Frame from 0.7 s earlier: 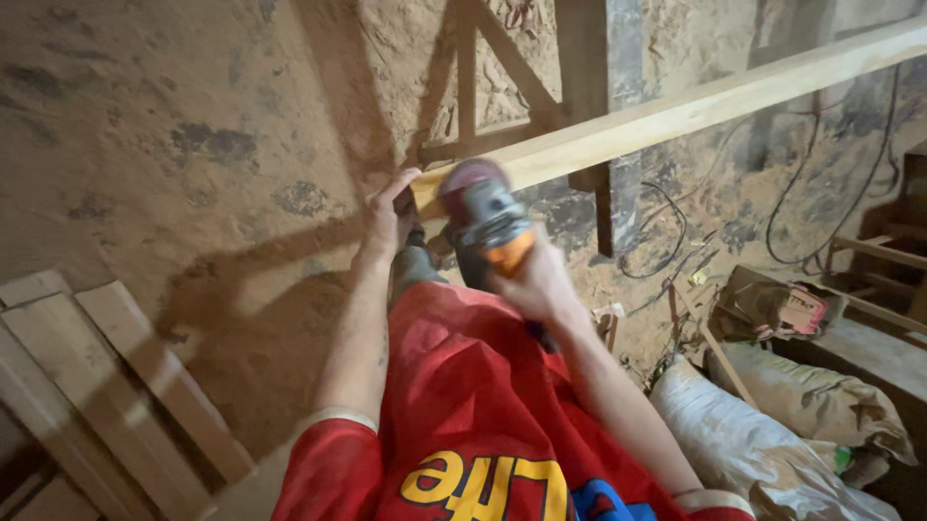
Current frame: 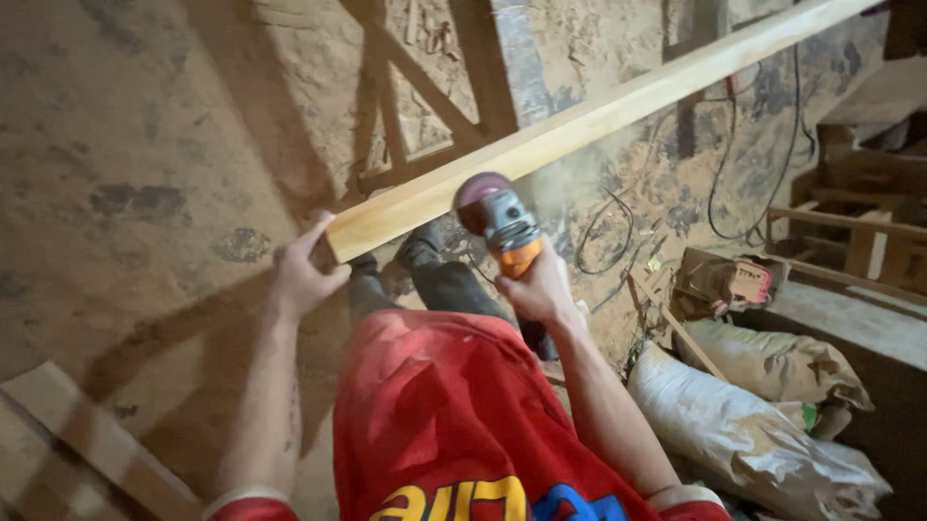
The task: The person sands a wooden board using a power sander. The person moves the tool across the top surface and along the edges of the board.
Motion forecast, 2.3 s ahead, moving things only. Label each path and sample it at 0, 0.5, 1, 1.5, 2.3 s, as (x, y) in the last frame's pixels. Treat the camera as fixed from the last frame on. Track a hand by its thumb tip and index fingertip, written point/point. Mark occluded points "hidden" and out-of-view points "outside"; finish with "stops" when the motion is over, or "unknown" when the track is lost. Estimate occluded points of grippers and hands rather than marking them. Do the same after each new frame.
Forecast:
orange and grey power sander: (507, 234) (603, 187) (694, 178) (649, 184) (764, 145)
left hand: (348, 259)/(331, 215) (340, 220)/(334, 237) (440, 210)/(442, 218) (519, 165)/(511, 178) (479, 180)/(473, 184)
right hand: (501, 275)/(522, 244) (583, 225)/(602, 205) (685, 215)/(694, 193) (655, 222)/(665, 196) (750, 169)/(759, 155)

